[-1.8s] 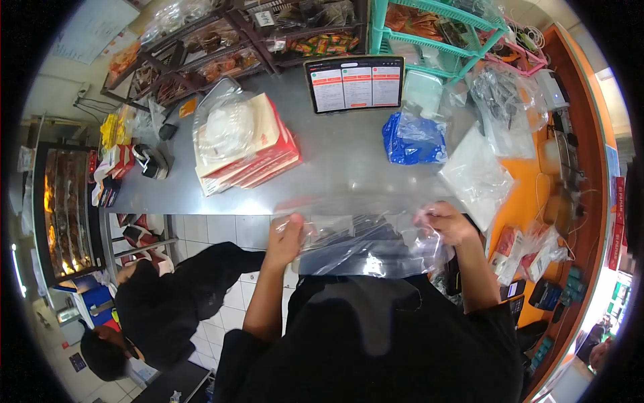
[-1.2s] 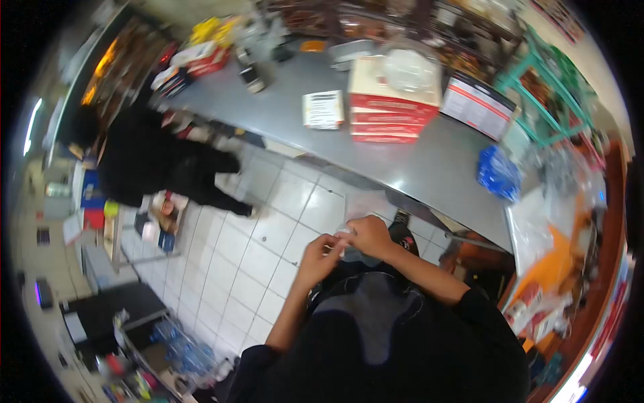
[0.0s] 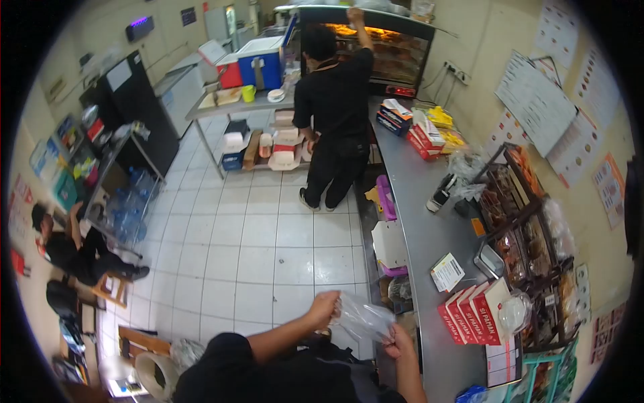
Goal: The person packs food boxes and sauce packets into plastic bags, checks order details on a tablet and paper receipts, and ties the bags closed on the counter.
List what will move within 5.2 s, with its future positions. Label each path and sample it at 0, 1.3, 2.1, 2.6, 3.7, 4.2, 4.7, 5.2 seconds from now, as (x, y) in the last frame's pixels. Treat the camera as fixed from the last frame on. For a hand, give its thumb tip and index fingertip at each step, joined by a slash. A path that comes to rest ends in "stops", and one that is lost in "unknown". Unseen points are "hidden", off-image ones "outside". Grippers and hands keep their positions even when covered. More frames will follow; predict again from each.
large clear plastic bag: (362, 318) (376, 281) (327, 288) (337, 336) outside outside stops
left hand: (336, 291)/(337, 297) (311, 266)/(313, 251) (291, 311)/(287, 309) (369, 322)/(356, 325) outside/(467, 402) outside outside outside
right hand: (392, 318)/(390, 323) (381, 301)/(388, 290) (365, 334)/(364, 321) (269, 350)/(264, 348) outside outside outside unknown

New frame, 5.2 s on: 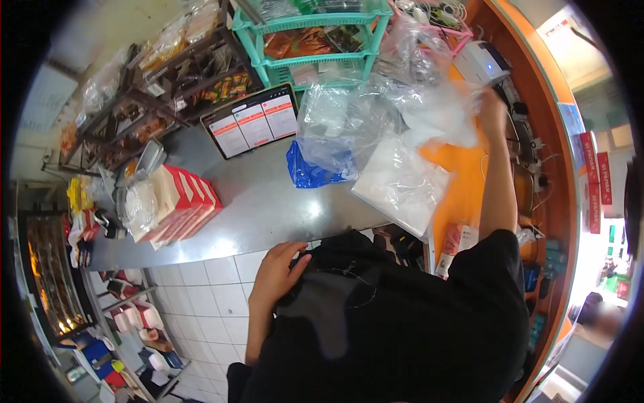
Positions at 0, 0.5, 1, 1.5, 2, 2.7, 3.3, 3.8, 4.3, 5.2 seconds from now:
large clear plastic bag: (439, 113) (466, 82) outside (306, 165) (185, 340) (201, 379) (192, 365) (209, 361) (220, 367) (219, 385)
left hand: (308, 258)/(304, 247) (323, 261)/(321, 250) (353, 151)/(370, 124) (202, 249)/(216, 244) (177, 354)/(196, 349) (210, 392)/(220, 402) (213, 368)/(216, 365) (219, 373)/(227, 363) (218, 389)/(222, 386) (236, 402)/(239, 400)
right hand: (492, 95)/(489, 94) (528, 40)/(524, 40) unknown

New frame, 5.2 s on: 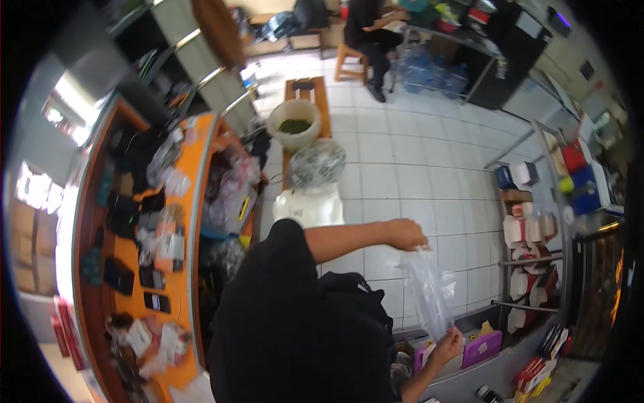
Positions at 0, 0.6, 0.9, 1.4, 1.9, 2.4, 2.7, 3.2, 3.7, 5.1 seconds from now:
large clear plastic bag: (431, 292) (411, 303) (422, 304) (448, 321) (521, 330) (482, 311) (392, 303) (416, 336) (398, 359) outside
left hand: (424, 251)/(419, 248) (416, 288)/(412, 287) (417, 251)/(416, 252) (463, 284)/(477, 286) (506, 253)/(527, 244) (476, 261)/(468, 265) (379, 252)/(380, 247) (438, 272)/(445, 267) (432, 340)/(431, 334) outside
right hand: (454, 331)/(448, 332) (428, 306)/(430, 304) (441, 338)/(438, 341) (456, 345)/(463, 339) (475, 344)/(474, 344) (483, 358)/(478, 354) (387, 344)/(389, 345) (401, 382)/(403, 380) (374, 381)/(376, 390) outside

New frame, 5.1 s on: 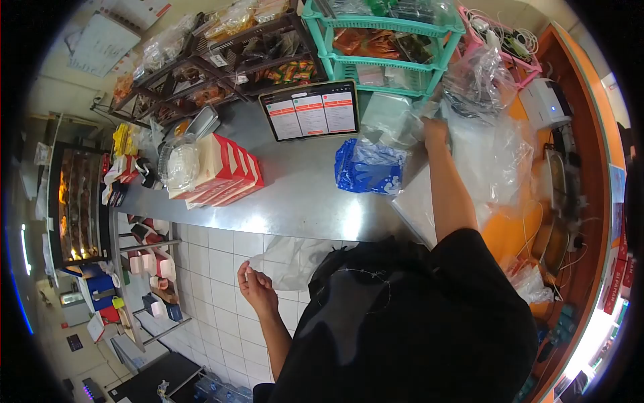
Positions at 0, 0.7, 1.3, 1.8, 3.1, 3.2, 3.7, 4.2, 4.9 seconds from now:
large clear plastic bag: (294, 262) (288, 247) (288, 254) (295, 243) (293, 244) (291, 243) (290, 239) (299, 232) (286, 243)
clear disposable plastic glove: (374, 157) (376, 153) (328, 197) (320, 205) (329, 208) (329, 208) (327, 207) (345, 184) (306, 185)
small translucent plastic bag: hidden hidden hidden hidden (383, 114) (383, 114) (379, 116) (386, 110) (362, 170)
left hand: (248, 268)/(249, 262) (307, 211)/(307, 207) (303, 216)/(319, 209) (309, 217)/(311, 213) (321, 215)/(325, 213) (321, 215)/(325, 213) (323, 202)/(286, 190) (339, 191)/(345, 181) (304, 195)/(284, 185)
right hand: (420, 117)/(427, 119) (396, 142)/(409, 138) (343, 228)/(341, 222) (388, 128)/(390, 117) (382, 116)/(380, 109) (381, 115)/(381, 110) (388, 107)/(391, 106) (413, 93)/(418, 93) (374, 154)/(376, 155)

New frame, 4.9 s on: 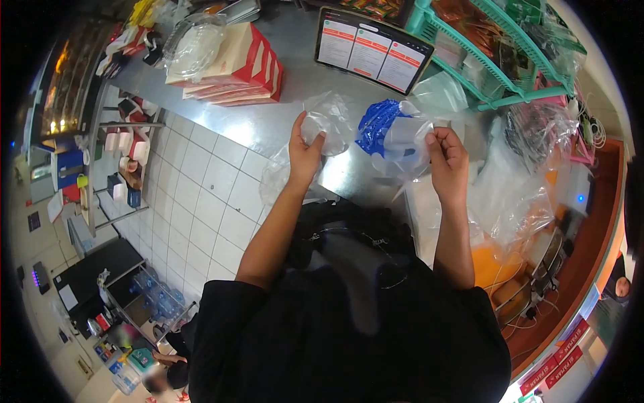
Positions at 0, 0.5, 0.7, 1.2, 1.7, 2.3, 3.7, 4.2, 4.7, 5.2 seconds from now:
large clear plastic bag: (280, 176) (262, 186) (257, 203) (272, 203) (269, 202) (269, 202) (269, 213) (204, 250) (162, 271) (187, 252)
clear disposable plastic glove: (327, 121) (299, 132) (299, 132) (299, 132) (299, 132) (299, 132) (295, 133) (230, 228) (206, 202) hidden
small translucent plastic bag: (406, 144) (381, 140) (353, 162) (342, 183) (349, 176) (348, 179) (250, 209) (240, 243) (211, 225) hidden
left hand: (323, 132)/(305, 112) (303, 168)/(312, 160) (352, 178)/(353, 168) (328, 172)/(338, 174) (324, 163)/(331, 167) (332, 168)/(321, 178) (248, 220)/(249, 214) (238, 249)/(236, 240) (155, 297)/(157, 258) (174, 273)/(170, 265)
right hand: (428, 136)/(428, 137) (386, 148)/(395, 135) (357, 154)/(364, 140) (365, 151)/(353, 153) (377, 150)/(373, 151) (381, 151)/(378, 150) (304, 129)/(317, 107) (241, 233)/(228, 230) (189, 237)/(189, 236) (222, 236)/(223, 227)

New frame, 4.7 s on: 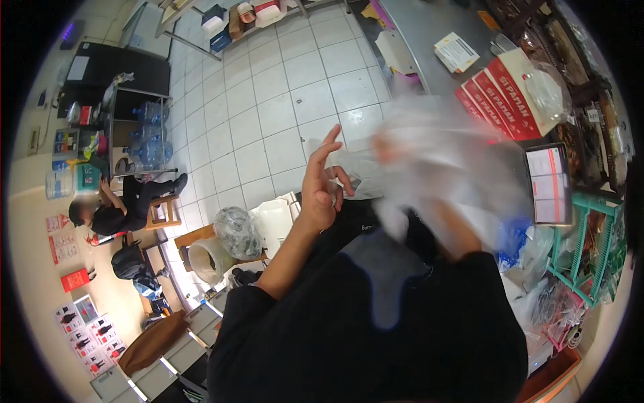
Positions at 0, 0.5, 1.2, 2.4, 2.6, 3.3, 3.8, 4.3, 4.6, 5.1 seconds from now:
large clear plastic bag: (357, 171) (300, 149) (360, 87) (392, 66) (355, 24) (311, 8) (401, 7) (423, 13) (421, 10) outside
plastic-wrapped round white food portion: (544, 94) (544, 94) (550, 112) (509, 181) (509, 181) (509, 181) (509, 181) (509, 181) (509, 181) hidden
red and cream food box: (525, 93) (525, 93) (525, 93) (522, 82) (503, 44) outside outside (430, 13) (426, 4) outside
left hand: (319, 193)/(338, 143) (291, 162)/(289, 148) (381, 102)/(379, 94) (348, 39)/(353, 17) (328, 19)/outside (286, 72)/(317, 15) (392, 44)/(398, 35) (377, 14)/(377, 19) outside outside
right hand: (377, 160)/(371, 157) (338, 167)/(344, 161) (568, 121)/(561, 127) (516, 103)/(532, 63) (497, 62)/(511, 23) outside outside (423, 1)/(447, 11) outside/(435, 3) (478, 22)/(483, 18)

